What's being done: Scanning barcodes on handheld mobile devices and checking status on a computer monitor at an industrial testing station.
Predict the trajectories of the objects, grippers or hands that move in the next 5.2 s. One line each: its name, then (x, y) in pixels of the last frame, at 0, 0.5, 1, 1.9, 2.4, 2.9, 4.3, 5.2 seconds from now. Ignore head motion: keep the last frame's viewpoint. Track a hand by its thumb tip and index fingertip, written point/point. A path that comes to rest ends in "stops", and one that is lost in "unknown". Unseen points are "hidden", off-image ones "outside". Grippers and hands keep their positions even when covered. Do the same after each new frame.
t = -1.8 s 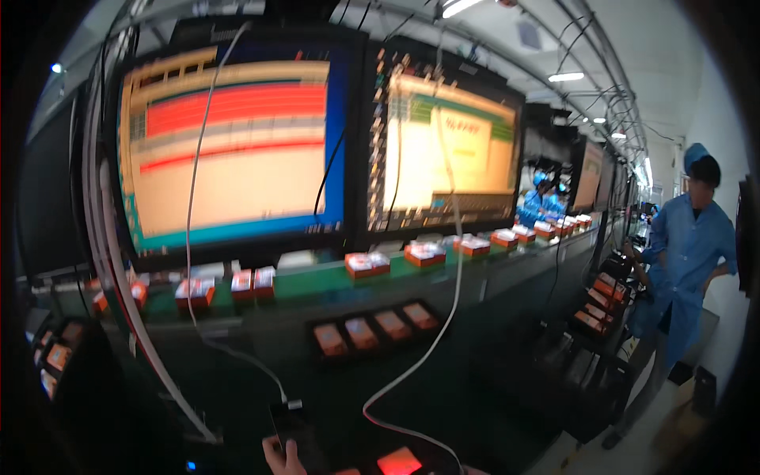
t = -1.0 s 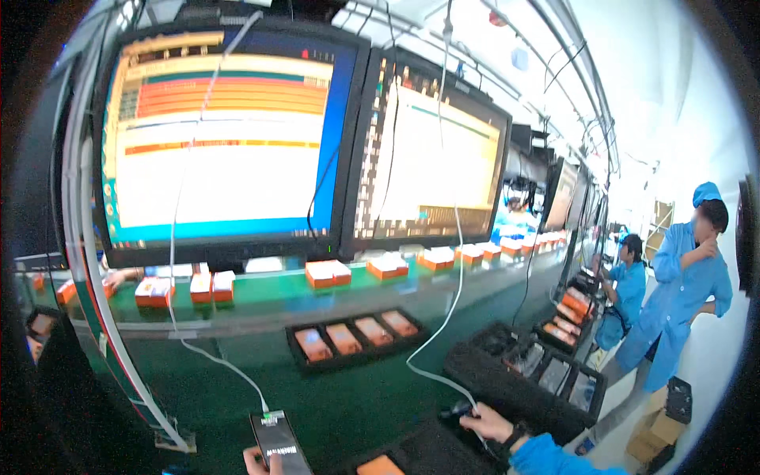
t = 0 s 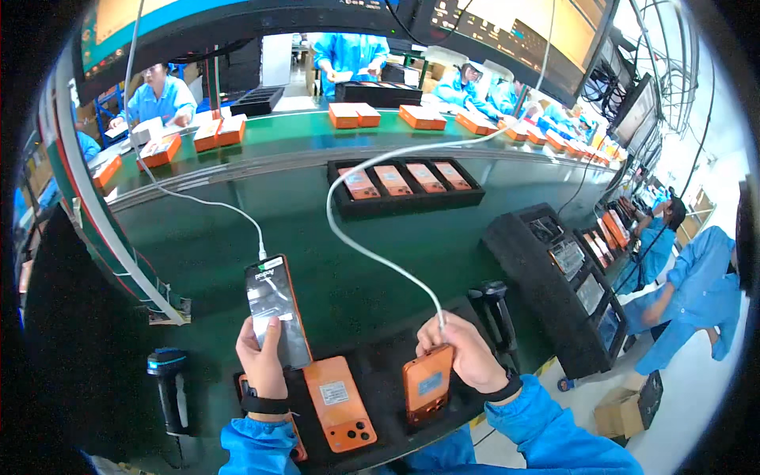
orange smartphone: (278, 311) (277, 312) (274, 315) (296, 313) (329, 332) (298, 330) (274, 370) (340, 380)
orange smartphone: (427, 382) (439, 392) (438, 392) (410, 334) stops
orange smartphone: (273, 422) (273, 422) (273, 422) (273, 422) (273, 422) (273, 422) (273, 422) (310, 401)
white USB cable: (166, 191) (175, 189) (176, 191) (185, 194) (232, 180) (220, 203) (220, 193) (232, 194)
white USB cable: (338, 180) (315, 198) (350, 207) (343, 183) stops
left hand: (271, 318)/(270, 312) (271, 318)/(270, 311) (270, 318)/(268, 313) (288, 321)/(291, 316) (309, 329)/(320, 341) (235, 340)/(228, 330) (261, 423)/(242, 396) (311, 415)/(273, 373)
right hand: (445, 322)/(446, 337) (446, 361)/(440, 363) (447, 371)/(443, 364) (377, 297)/(374, 273) (353, 227)/(335, 252) (296, 292)/(315, 288) (289, 324)/(324, 315) (354, 355)/(392, 339)

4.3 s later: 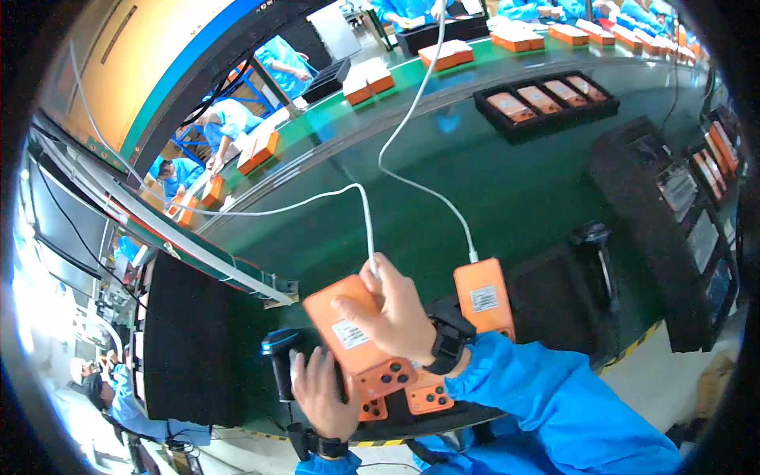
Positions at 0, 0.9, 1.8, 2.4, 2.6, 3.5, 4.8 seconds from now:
orange smartphone: (357, 337) (415, 344) (403, 334) (403, 334) (403, 334) (384, 325) (473, 337)
orange smartphone: (484, 302) (484, 302) (484, 302) (484, 302) (489, 284) (539, 275) (539, 275)
orange smartphone: (369, 401) (363, 362) (383, 292) (341, 293) (343, 299) (326, 302) (397, 306)
white USB cable: (255, 214) (257, 215) (295, 171) (390, 160) (403, 141) (277, 252) (280, 194)
left hand: (346, 384)/(328, 362) (386, 378)/(350, 341) (380, 292)/(381, 274) (337, 290)/(344, 276) (335, 295)/(343, 283) (310, 302)/(320, 290) (398, 305)/(392, 293)
right hand: (337, 303)/(374, 291) (390, 330)/(432, 313) (423, 263)/(443, 244) (483, 251)/(498, 247) (505, 225)/(517, 230) (394, 287)/(412, 276) (420, 291)/(442, 281)

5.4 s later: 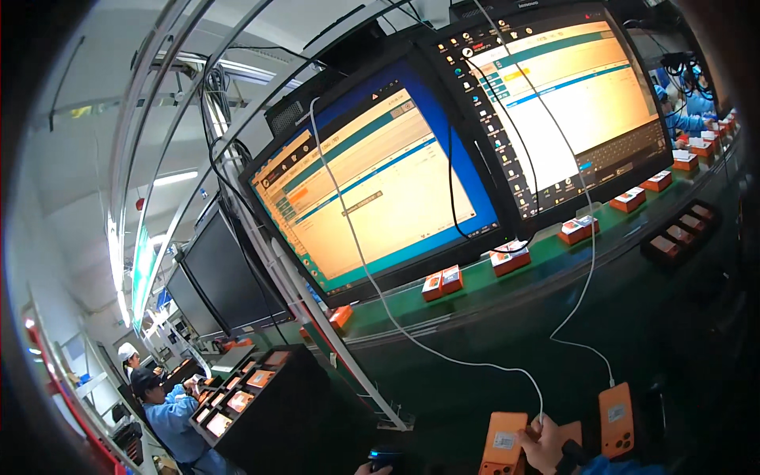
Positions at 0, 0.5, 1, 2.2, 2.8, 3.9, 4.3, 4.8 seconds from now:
orange smartphone: (503, 444) (507, 432) (490, 448) (502, 427) (484, 442) (492, 436) (489, 425) (497, 423)
white USB cable: (416, 342) (459, 335) (476, 353) (510, 328) (429, 394) (446, 350) (444, 339) (470, 317)
left hand: (393, 471)/(391, 473) (487, 431)/(498, 431) (470, 435)/(478, 450) (471, 435)/(482, 428) (466, 427)/(475, 423) (474, 429)/(480, 425) (469, 421)/(473, 421) (477, 422)/(477, 427)
right hand: (520, 431)/(537, 435) (523, 425)/(538, 422) (538, 421)/(531, 425) (527, 434)/(555, 427) (500, 467)/(528, 460) (514, 455)/(537, 448) (509, 440)/(536, 438) (522, 435)/(544, 429)

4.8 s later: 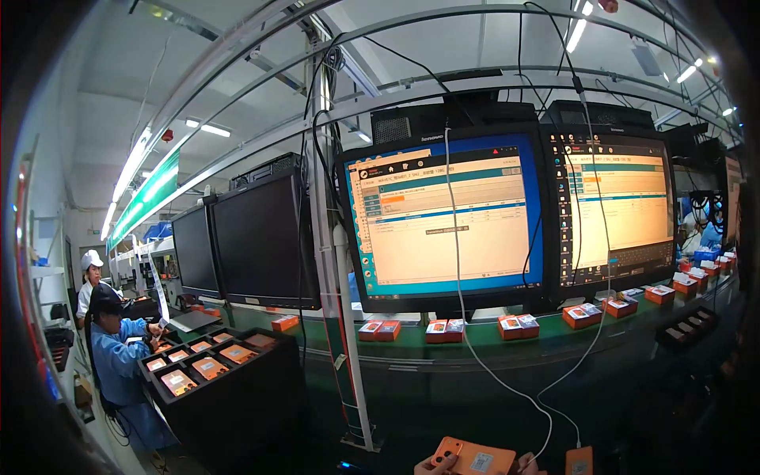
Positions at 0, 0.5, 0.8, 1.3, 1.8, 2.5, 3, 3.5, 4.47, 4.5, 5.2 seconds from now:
orange smartphone: (474, 460) (482, 457) (486, 464) (473, 467) outside outside outside (480, 467) outside outside outside
white USB cable: (477, 359) (481, 357) (480, 360) (485, 381) (488, 391) (491, 392) (465, 378) (475, 369) (416, 389) (413, 388) (488, 409)
left hand: (452, 456)/(451, 461) (459, 463)/(458, 463) outside/(469, 474) (443, 461)/(449, 461) (448, 470)/(457, 471) (449, 471)/(455, 474) (445, 469)/outside (449, 467)/(451, 469) outside outside outside
right hand: (498, 472)/(518, 470) (508, 465)/(520, 462) (518, 463)/(522, 461) (500, 474)/(523, 465) outside/(521, 471) outside/(523, 470) outside/(512, 464) (511, 470)/(515, 468) outside outside/(495, 472) outside

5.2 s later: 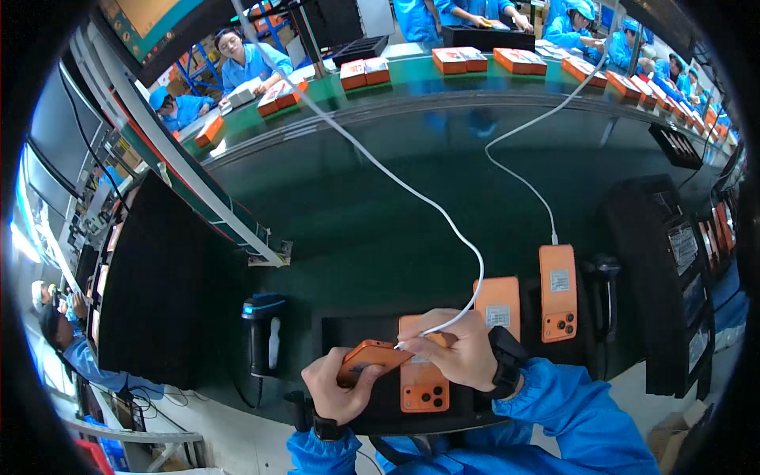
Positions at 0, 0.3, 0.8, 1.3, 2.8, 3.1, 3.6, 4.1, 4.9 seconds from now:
orange smartphone: (373, 360) (373, 371) (382, 367) (378, 367) (422, 297) (431, 303) (446, 309) (441, 311) (439, 313)
white USB cable: (392, 176) (429, 176) (440, 196) (434, 199) (525, 147) (557, 153) (593, 165) (585, 168) (581, 168)
left hand: (382, 363)/(360, 361) (382, 376)/(354, 366) (383, 372)/(360, 366) (381, 372)/(360, 366) (391, 320)/(423, 306) (390, 318)/(430, 308) (399, 317)/(438, 311) (399, 318)/(438, 308) (402, 319)/(439, 315)
right hand: (407, 345)/(403, 336) (396, 358)/(398, 347) (406, 356)/(407, 344) (406, 361)/(407, 346) (458, 348)/(446, 312) (457, 365)/(439, 345) (456, 380)/(448, 350) (445, 388)/(435, 370) (434, 391)/(438, 378)

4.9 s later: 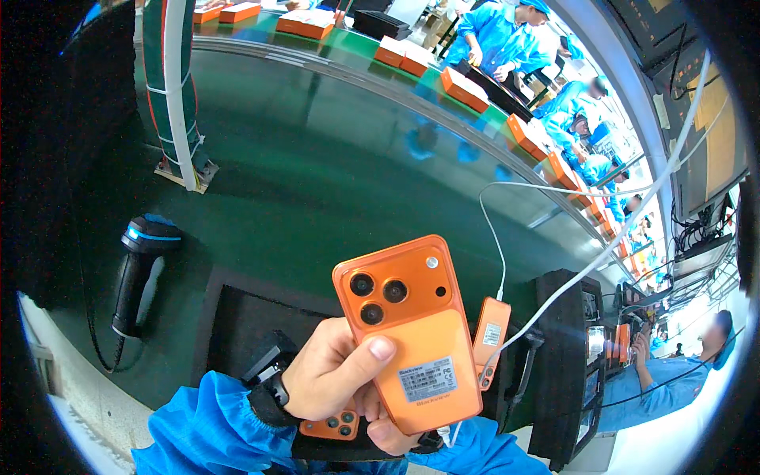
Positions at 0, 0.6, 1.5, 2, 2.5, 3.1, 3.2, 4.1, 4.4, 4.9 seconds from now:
orange smartphone: (407, 335) (406, 336) (405, 334) (405, 333) (404, 333) (405, 332) (399, 332) (389, 316) (368, 290) (313, 225)
white USB cable: (603, 255) (601, 255) (596, 255) (595, 255) (594, 254) (595, 252) (593, 251) (536, 224) (496, 198) (395, 179)
left hand: (387, 338)/(411, 339) (384, 339)/(409, 340) (382, 338)/(409, 335) (382, 336)/(408, 337) (384, 338)/(409, 336) (384, 335)/(410, 333) (374, 335)/(403, 336) (366, 335)/(384, 303) (337, 300)/(351, 265) (259, 236)/(306, 244)
right hand: (370, 421)/(372, 405) (369, 425)/(367, 405) (353, 427)/(366, 411) (356, 421)/(370, 407) (357, 420)/(369, 406) (358, 426)/(362, 402) (354, 427)/(358, 406) (465, 411)/(392, 378) (471, 382)/(393, 344) (376, 361)/(359, 346)

